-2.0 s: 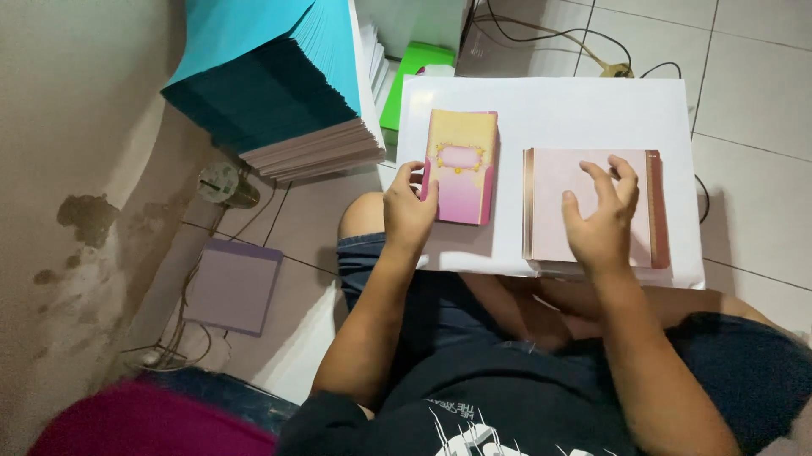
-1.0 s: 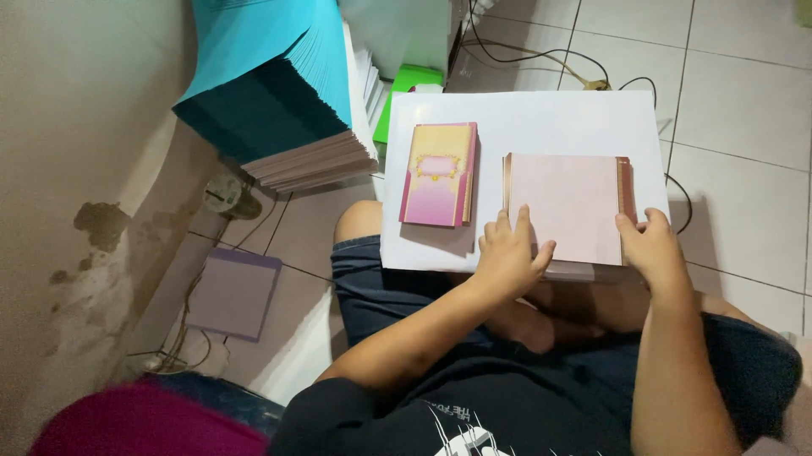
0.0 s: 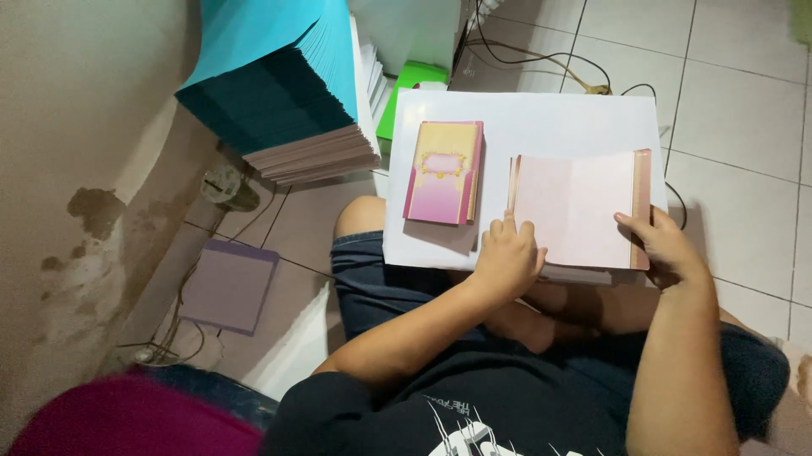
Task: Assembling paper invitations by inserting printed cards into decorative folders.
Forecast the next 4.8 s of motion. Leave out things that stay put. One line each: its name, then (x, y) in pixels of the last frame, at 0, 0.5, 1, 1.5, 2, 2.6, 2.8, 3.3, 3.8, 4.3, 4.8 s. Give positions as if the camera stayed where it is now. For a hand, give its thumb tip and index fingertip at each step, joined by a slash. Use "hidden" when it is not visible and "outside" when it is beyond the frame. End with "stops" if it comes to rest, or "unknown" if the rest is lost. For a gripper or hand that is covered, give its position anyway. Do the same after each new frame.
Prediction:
stack of unfolded pink invitation sheets: (580, 210) (592, 217) (600, 179) (635, 200) (629, 205) (594, 206) (592, 203) (603, 200) stops
pink and gold invitation card: hidden hidden hidden hidden hidden hidden (578, 207) (555, 205) (547, 204) stops
left hand: (543, 251)/(525, 237) (575, 237)/(559, 178) (532, 186)/(522, 164) (540, 215)/(547, 188) (547, 216)/(543, 186) (553, 232)/(556, 191) (560, 237)/(560, 204) (532, 224)/(546, 190) (561, 246)/(558, 207) (558, 243)/(555, 204) (571, 276)/(553, 209)
right hand: (616, 215)/(616, 209) (643, 235)/(650, 210) (674, 225)/outside (657, 229)/(670, 228) (631, 237)/(645, 212) (615, 222)/(626, 215) (613, 224)/(646, 194) (563, 242)/(563, 214) (563, 221)/(569, 188) (564, 237)/(570, 203) (593, 179)/(596, 153)

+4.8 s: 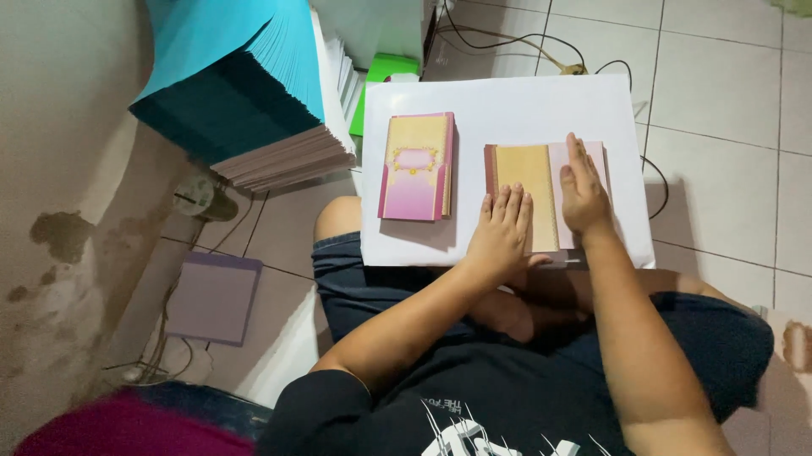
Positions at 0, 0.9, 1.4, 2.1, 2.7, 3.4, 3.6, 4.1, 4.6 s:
stack of unfolded pink invitation sheets: (562, 196) (562, 196) (562, 196) (561, 199) (609, 178) (599, 202) (600, 195) (593, 206) (570, 198)
pink and gold invitation card: (523, 198) (415, 154) (412, 167) stops
left hand: (550, 264)/(528, 196) (399, 202)/(368, 166) (415, 207)/(409, 188) (514, 202)/(491, 198) (517, 210)/(534, 181) (522, 204)/(516, 176) (510, 201)/(511, 171) (516, 217)/(514, 190) (513, 198)/(493, 173)
right hand: (565, 164)/(568, 136) (572, 164)/(557, 164) (604, 167)/(588, 162) (605, 181)/(618, 186) (644, 194)/(640, 212) (626, 218)/(642, 182) (623, 215)/(648, 177) (607, 220)/(621, 188) (601, 201)/(606, 187)

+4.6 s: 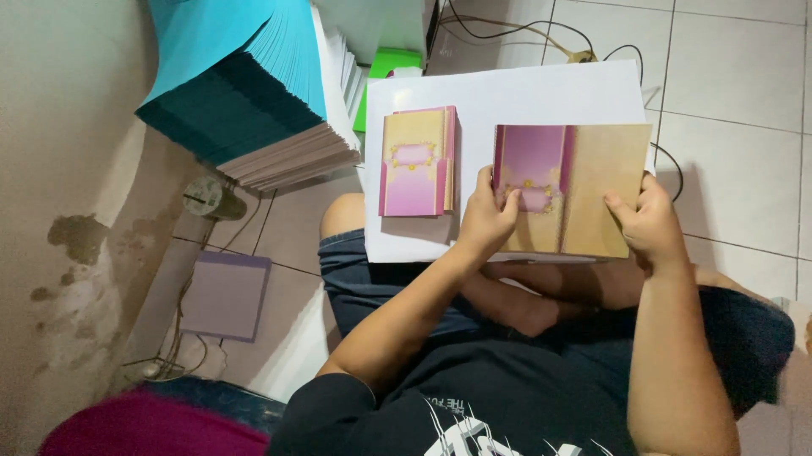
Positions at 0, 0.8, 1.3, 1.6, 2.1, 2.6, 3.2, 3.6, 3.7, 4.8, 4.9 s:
stack of unfolded pink invitation sheets: (568, 190) (568, 189) (570, 195) (561, 191) (550, 195) stops
pink and gold invitation card: hidden hidden hidden hidden (553, 196) (550, 194) (542, 198) (522, 197) (521, 196) (522, 205) (521, 218)
left hand: (516, 191)/(496, 166) (555, 237)/(553, 206) (517, 209)/(517, 182) (514, 209)/(509, 174) (544, 224)/(547, 191) (540, 226)/(550, 196) (536, 227)/(540, 194) (530, 212)/(527, 178) (536, 222)/(538, 188) (558, 283)/(546, 210) (537, 257)/(546, 226)
right hand: (608, 192)/(613, 178) (605, 190)/(616, 169) (612, 217)/(616, 199) (648, 197)/(619, 181) (587, 220)/(617, 203) (607, 207)/(620, 191) (579, 220)/(592, 199) (551, 239)/(547, 211) (554, 237)/(547, 209) (581, 174)/(579, 137) (594, 172)/(590, 136)

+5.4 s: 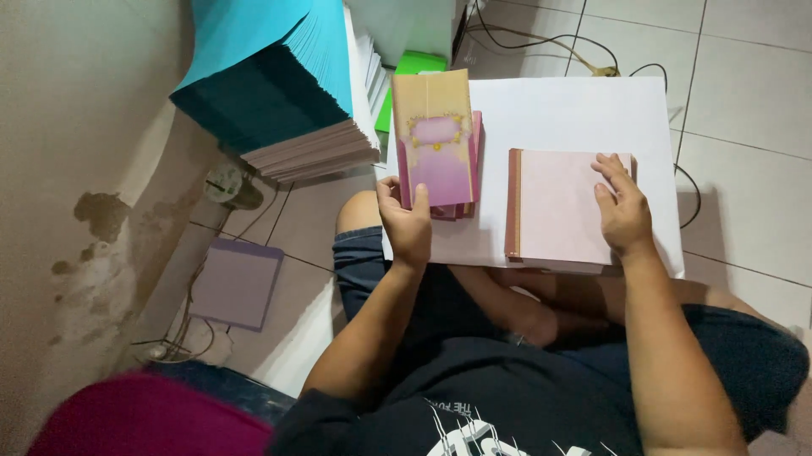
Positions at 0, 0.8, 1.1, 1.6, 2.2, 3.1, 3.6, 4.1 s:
pink and gold invitation card: (434, 138) (440, 161) stops
pink and gold invitation card: (568, 206) (568, 206) (568, 206) (568, 206) (568, 207) (551, 200) (551, 200) (540, 203)
left hand: (420, 187)/(406, 183) (429, 204)/(425, 178) (492, 203)/(493, 175) (571, 241)/(580, 204) (568, 245)/(573, 210) (557, 215)/(568, 212) (554, 212)/(562, 184) (556, 230)/(555, 192)
right hand: (598, 187)/(591, 166) (588, 192)/(583, 171) (595, 189)/(589, 170) (624, 229)/(638, 215) (632, 230)/(636, 218) (560, 246)/(561, 222) (567, 241)/(570, 220) (570, 232)/(565, 201)

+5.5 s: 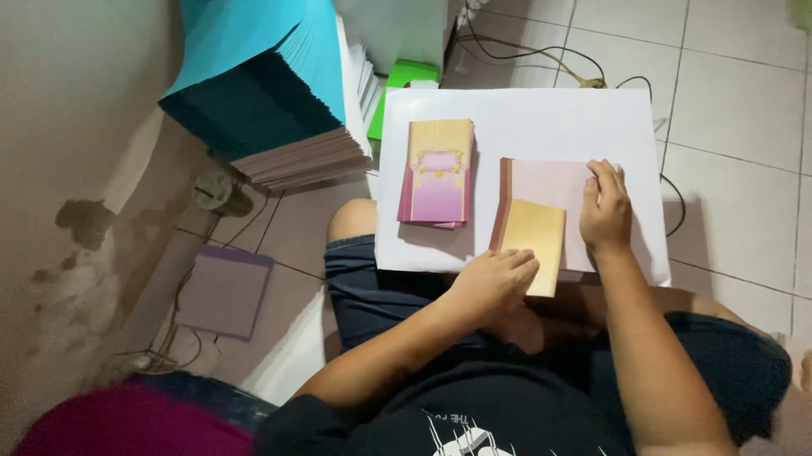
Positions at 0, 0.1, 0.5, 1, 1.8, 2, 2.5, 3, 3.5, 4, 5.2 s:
pink and gold invitation card: (528, 246) (527, 210) (434, 166) (427, 172) (427, 172) (427, 172) (427, 172) (427, 172) (427, 172) (427, 172) hidden
pink and gold invitation card: hidden (556, 216) (556, 216) (556, 216) (547, 208) (538, 213) (529, 213) (530, 211) (531, 213) (489, 179) (434, 170)
left hand: (526, 281)/(537, 262) (506, 247)/(506, 238) (441, 190)/(446, 201) (567, 263)/(558, 259) (562, 228)/(559, 220) (543, 207)/(521, 163) (541, 221)/(542, 187) (540, 219)/(540, 184) (569, 292)/(577, 228) (447, 226)/(451, 195) (561, 241)/(581, 213)
right hand: (591, 180)/(588, 166) (588, 180)/(588, 168) (578, 184)/(581, 176) (579, 184)/(581, 175) (598, 256)/(568, 220) (546, 261)/(550, 230) (546, 214)/(555, 181) (552, 226)/(554, 194) (581, 220)/(592, 189) stops

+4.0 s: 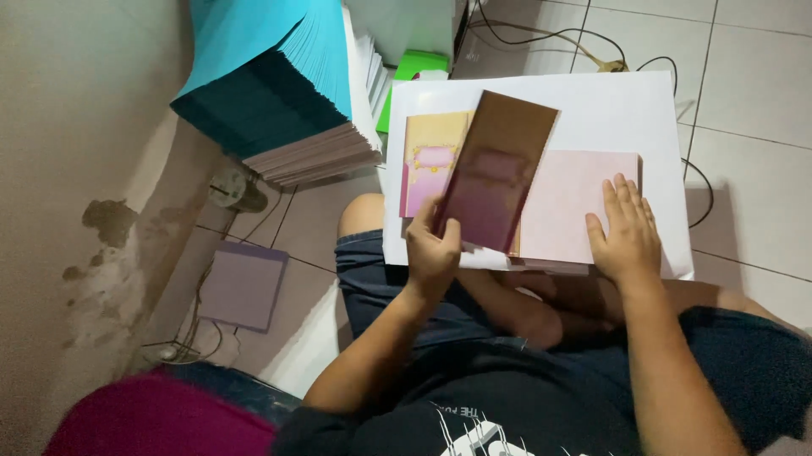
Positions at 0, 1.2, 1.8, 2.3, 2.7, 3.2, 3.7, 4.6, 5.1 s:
pink and gold invitation card: (496, 172) (441, 164) stops
pink and gold invitation card: (576, 208) (576, 208) (572, 205) (555, 201) (557, 200) (544, 202) (543, 204) (544, 206) (524, 205)
left hand: (452, 222)/(456, 190) (574, 235)/(595, 205) (586, 233)/(580, 206) (579, 221)/(586, 212) (579, 220)/(581, 222) (573, 217)/(588, 165) (561, 213)/(560, 177) (570, 225)/(582, 187) (513, 261)/(514, 246)
right hand: (588, 217)/(605, 185) (592, 214)/(608, 183) (592, 249)/(610, 217) (560, 263)/(573, 223) (565, 258)/(577, 218) (563, 257)/(566, 231) (566, 189)/(571, 156) (600, 222)/(615, 192) (605, 223)/(619, 191)

